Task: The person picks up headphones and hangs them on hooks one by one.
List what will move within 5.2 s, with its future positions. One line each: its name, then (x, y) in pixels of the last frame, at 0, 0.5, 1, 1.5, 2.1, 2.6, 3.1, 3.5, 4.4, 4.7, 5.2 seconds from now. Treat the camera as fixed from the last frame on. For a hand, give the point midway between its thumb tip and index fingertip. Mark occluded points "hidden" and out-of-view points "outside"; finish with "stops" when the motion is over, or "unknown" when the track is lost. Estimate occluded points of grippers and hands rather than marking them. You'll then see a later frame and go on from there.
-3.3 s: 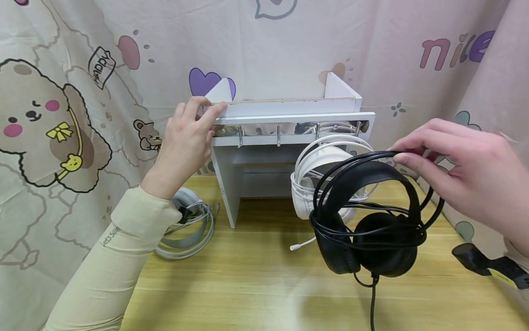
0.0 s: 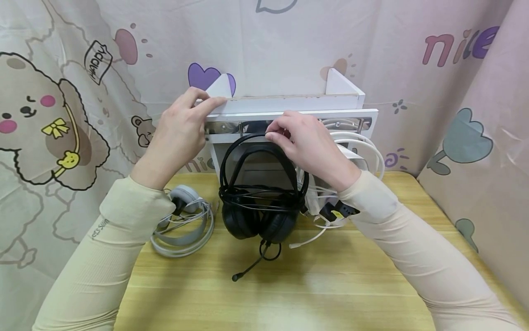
left hand: (204, 107) (204, 106) (204, 106) (204, 107) (204, 107) (209, 108) (207, 111) (210, 113) (212, 134) (205, 140) (191, 149)
right hand: (261, 136) (260, 137) (258, 138) (265, 140) (269, 144) (276, 152) (284, 161) (296, 162) (312, 165) (318, 161) (330, 150)

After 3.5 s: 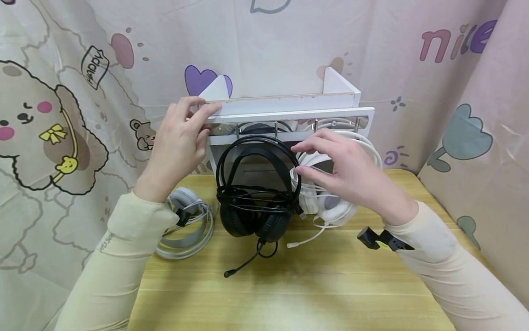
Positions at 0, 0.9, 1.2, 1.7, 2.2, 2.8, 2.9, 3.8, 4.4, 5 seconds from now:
left hand: (205, 115) (207, 136) (200, 142) (187, 151) (180, 165) (181, 186) (181, 187) (187, 218) (196, 215) (207, 214)
right hand: (292, 162) (308, 165) (314, 161) (325, 149) (331, 139) (334, 128) (334, 128) (333, 108) (328, 110) (325, 105)

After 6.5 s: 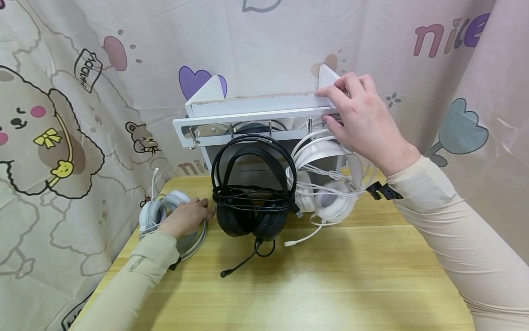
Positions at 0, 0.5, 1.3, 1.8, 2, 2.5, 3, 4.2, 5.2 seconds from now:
light grey headset: (173, 224) (167, 228) (163, 235) (166, 239) (166, 239) (167, 234) (168, 226) (180, 220) (178, 222)
left hand: (200, 222) (194, 226) (192, 229) (191, 219) (190, 218) (183, 204) (175, 189) (166, 186) (165, 185)

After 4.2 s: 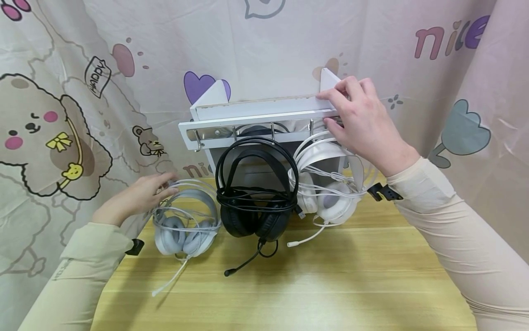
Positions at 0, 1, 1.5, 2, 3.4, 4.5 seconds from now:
light grey headset: (185, 221) (183, 222) (180, 222) (180, 224) (179, 214) (173, 190)
left hand: (171, 188) (170, 186) (166, 189) (168, 190) (144, 178) (130, 152)

